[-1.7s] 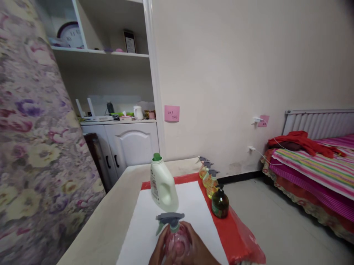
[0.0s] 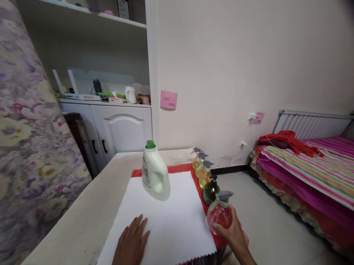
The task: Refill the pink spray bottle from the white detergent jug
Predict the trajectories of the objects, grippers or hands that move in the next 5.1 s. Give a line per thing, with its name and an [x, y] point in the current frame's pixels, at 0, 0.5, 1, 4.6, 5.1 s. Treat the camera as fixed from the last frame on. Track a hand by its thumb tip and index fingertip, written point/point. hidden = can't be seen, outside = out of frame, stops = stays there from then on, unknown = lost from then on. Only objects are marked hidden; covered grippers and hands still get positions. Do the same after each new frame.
white detergent jug: [155, 173] [155, 173] [155, 173] [162, 189] [161, 188]
right hand: [217, 223]/[224, 203] [220, 220]/[227, 203] [219, 223]/[226, 203] [165, 214]/[168, 203] unknown

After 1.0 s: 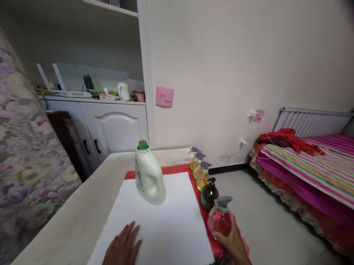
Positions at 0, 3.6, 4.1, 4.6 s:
white detergent jug: [149, 175] [156, 193] stops
right hand: [217, 230]/[225, 207] [158, 222]/[162, 209] unknown

